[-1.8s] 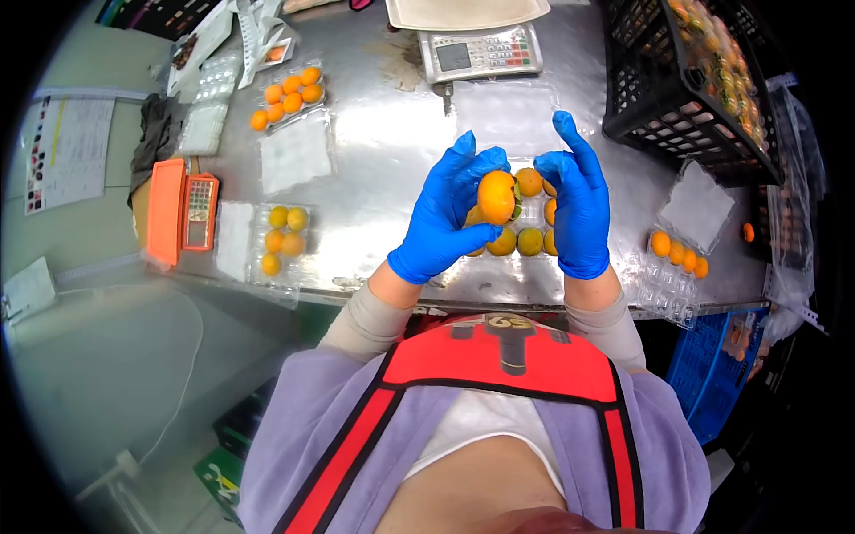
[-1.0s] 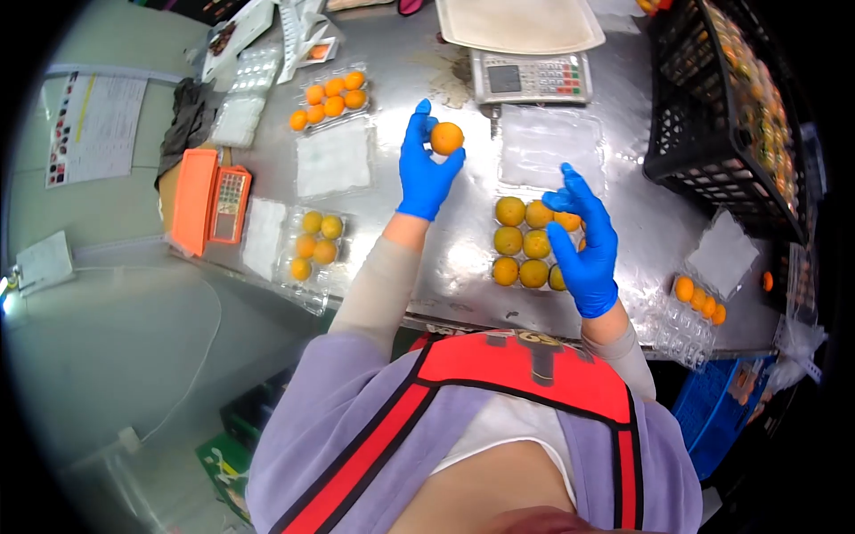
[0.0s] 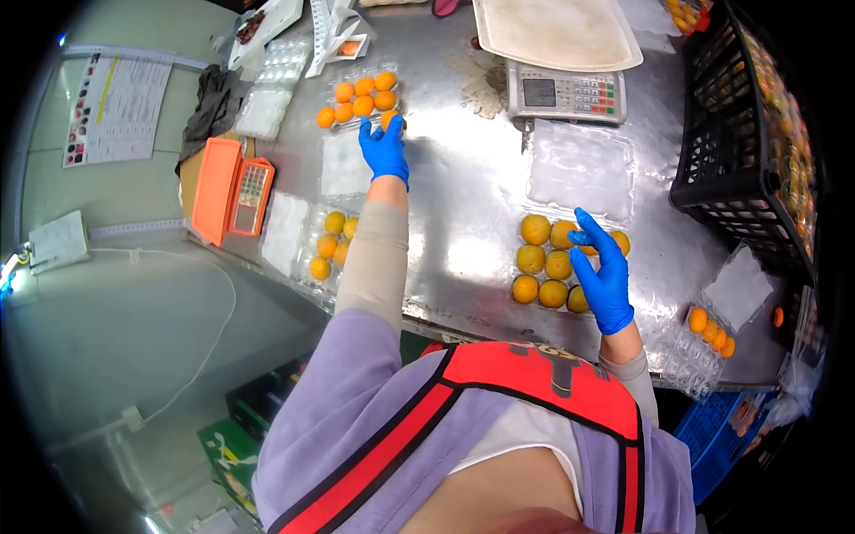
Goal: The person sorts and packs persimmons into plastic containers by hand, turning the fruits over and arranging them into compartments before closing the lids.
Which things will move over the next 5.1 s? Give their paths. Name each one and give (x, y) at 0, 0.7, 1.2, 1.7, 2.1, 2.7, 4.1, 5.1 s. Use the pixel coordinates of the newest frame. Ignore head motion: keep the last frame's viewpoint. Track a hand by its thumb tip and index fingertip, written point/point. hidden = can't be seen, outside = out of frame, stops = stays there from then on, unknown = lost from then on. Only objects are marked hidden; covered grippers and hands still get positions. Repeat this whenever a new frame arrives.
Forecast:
orange persimmon: (390, 121) (423, 89) (430, 93) (430, 93) (430, 93) (430, 93) (430, 93) hidden
orange persimmon: (610, 274) (610, 274) (610, 274) (610, 274) (610, 274) (616, 275) (788, 324) hidden
left hand: (398, 121)/(372, 119) (433, 95)/(407, 74) (584, 216)/(591, 170) (530, 245)/(537, 207) (594, 304)/(621, 283) (619, 276)/(639, 271) (588, 275)/(592, 237) (395, 260)/(373, 239)
right hand: (575, 254)/(582, 217) (627, 244)/(638, 215) (643, 281)/(652, 260) (638, 317)/(650, 296) (635, 314)/(648, 292) (640, 342)/(653, 323) (788, 336)/(786, 322) (634, 273)/(637, 256)

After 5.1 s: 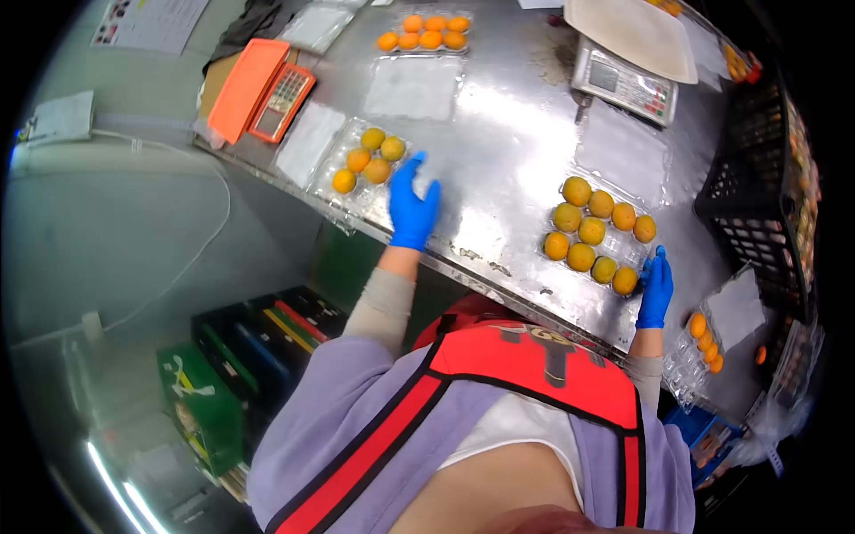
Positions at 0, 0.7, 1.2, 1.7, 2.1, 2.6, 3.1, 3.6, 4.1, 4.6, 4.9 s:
yellow-orange persimmon: (377, 171) (378, 169) (580, 230) (577, 231) (577, 231) (577, 231) (577, 231) (577, 231) hidden hidden hidden
yellow-green persimmon: (393, 148) (393, 148) (393, 148) (393, 148) (395, 146) (595, 220) (603, 245) (603, 245) hidden hidden hidden
clear plastic clamshell of yellowish persimmons: (603, 236) (603, 236) (603, 236) (603, 236) (603, 236) (603, 236) (603, 236) (562, 224) stops
left hand: (436, 184)/(419, 158) (388, 178)/(365, 157) (578, 245)/(584, 213) (549, 233)/(553, 195) (405, 152)/(378, 131) (594, 235)/(602, 197) (601, 228)/(608, 197) (557, 126)/(546, 116) (492, 202)/(495, 177) (506, 241)/(498, 221) (506, 240)/(509, 247)
right hand: (653, 261)/(657, 248) (618, 255)/(628, 237) (617, 257)/(629, 238) (616, 257)/(629, 237) (615, 252)/(626, 231) (615, 253)/(628, 233) (647, 204)/(656, 192) (638, 182)/(637, 181) (620, 266)/(624, 239) (590, 291)/(613, 266) (587, 287)/(590, 277)

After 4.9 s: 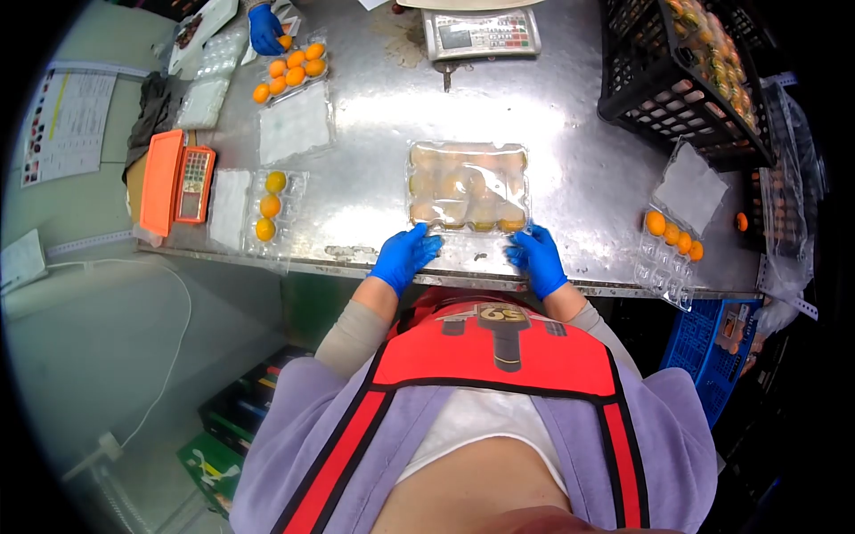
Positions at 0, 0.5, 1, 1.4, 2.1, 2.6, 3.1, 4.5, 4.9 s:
clear plastic clamshell of yellowish persimmons: (468, 188) (466, 182) (467, 177) (460, 170) (609, 195) (746, 228) (729, 162) (737, 175) (737, 175)
left hand: (421, 226)/(429, 232) (435, 221)/(444, 224) (438, 217)/(446, 218) (435, 220)/(436, 220) (546, 237)/(559, 210) (554, 201)/(550, 190) (561, 213)/(558, 203) (567, 239)/(564, 232) (527, 254)/(524, 245)
right hand: (517, 235)/(519, 225) (499, 229)/(492, 232) (493, 218)/(488, 223) (485, 214)/(482, 225) (650, 246)/(627, 215) (756, 251)/(748, 235) (724, 173)/(720, 172) (772, 116)/(768, 97) (695, 86)/(686, 72)

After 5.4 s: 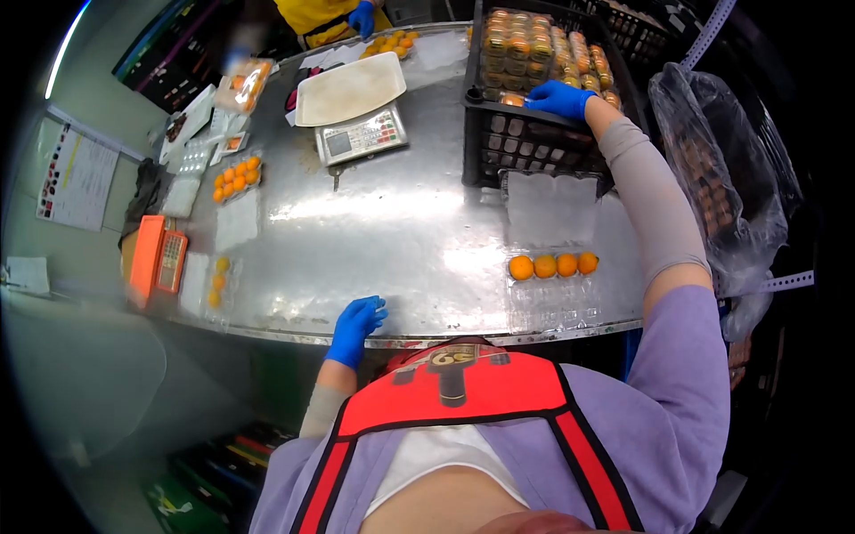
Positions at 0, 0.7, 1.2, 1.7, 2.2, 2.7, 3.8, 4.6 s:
clear plastic clamshell of orange and green persimmons: (524, 101) (540, 86) (355, 266) (342, 287) (337, 285) (384, 253) (416, 256) (388, 256)
labelled clamshell of persimmons: (244, 85) (244, 85) (244, 85) (429, 242) (412, 251) (691, 377) (702, 340) (690, 349)
left hand: (372, 306)/(376, 299) (355, 274)/(364, 269) (300, 262)/(348, 269) (295, 273)/(315, 272) (306, 272)/(313, 271) (344, 247)/(344, 248) (428, 225)/(410, 212) (334, 259)/(314, 245)
right hand: (525, 106)/(528, 104) (625, 82)/(587, 66) (345, 303)/(349, 271) (425, 231)/(451, 228) (399, 267)/(416, 259) (687, 406)/(702, 393) (707, 355)/(713, 358) (620, 292)/(637, 271)

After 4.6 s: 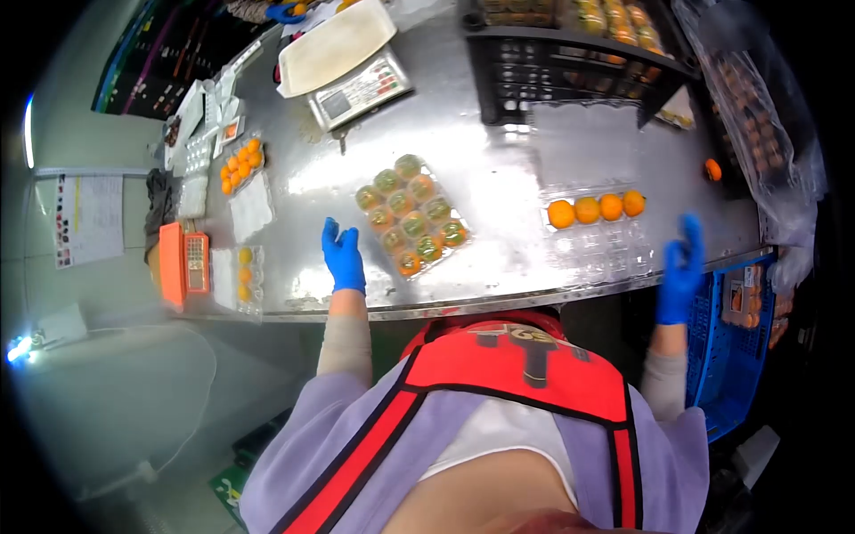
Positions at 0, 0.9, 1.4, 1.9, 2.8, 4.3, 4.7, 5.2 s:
clear plastic clamshell of orange and green persimmons: (412, 216) (346, 243) (357, 211) (357, 208) (361, 218) (402, 235) stops
deep orange persimmon: hidden hidden (348, 260) (310, 236) (308, 239) (307, 217) (280, 234) (277, 240)
left hand: (353, 231)/(330, 219) (333, 265)/(349, 251) (336, 216)/(305, 195) (371, 231)/(368, 210) (267, 198)/(237, 178) (330, 231)/(320, 197) (319, 248)/(303, 205) (285, 249)/(318, 200)
right hand: (673, 243)/(691, 219) (347, 289)/(325, 258) (386, 245)/(383, 237) (386, 227)/(383, 227) (404, 237)/(402, 241) (457, 226)/(461, 206) (338, 233)/(339, 201) (318, 252)/(315, 191)

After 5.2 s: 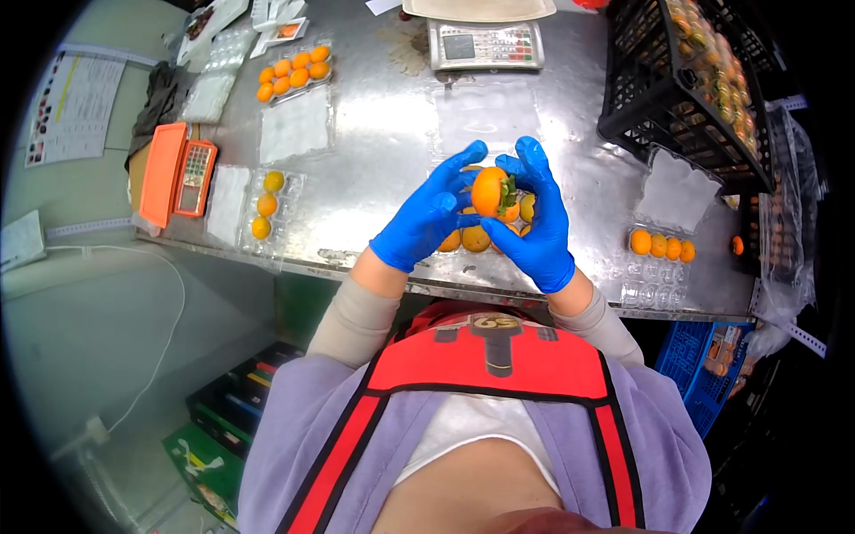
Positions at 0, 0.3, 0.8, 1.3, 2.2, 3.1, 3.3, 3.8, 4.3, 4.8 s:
deep orange persimmon: (492, 192) (491, 197) (504, 190) (528, 192) (575, 248) (686, 277) stops
left hand: (459, 201)/(478, 150) (483, 216)/(488, 148) (503, 224)/(486, 134) (525, 225)/(502, 133) (557, 254)/(582, 193) (533, 203)/(526, 164) (479, 173)/(464, 133) (435, 209)/(428, 156) (445, 219)/(443, 174) (456, 222)/(454, 183)
right hand: (487, 218)/(525, 145) (488, 224)/(514, 165) (517, 208)/(519, 169) (537, 179)/(527, 168) (560, 265)/(568, 232) (685, 274)/(690, 270) (690, 253)/(698, 248) (680, 274)/(689, 271) (690, 270)/(705, 266) (588, 234)/(601, 211)

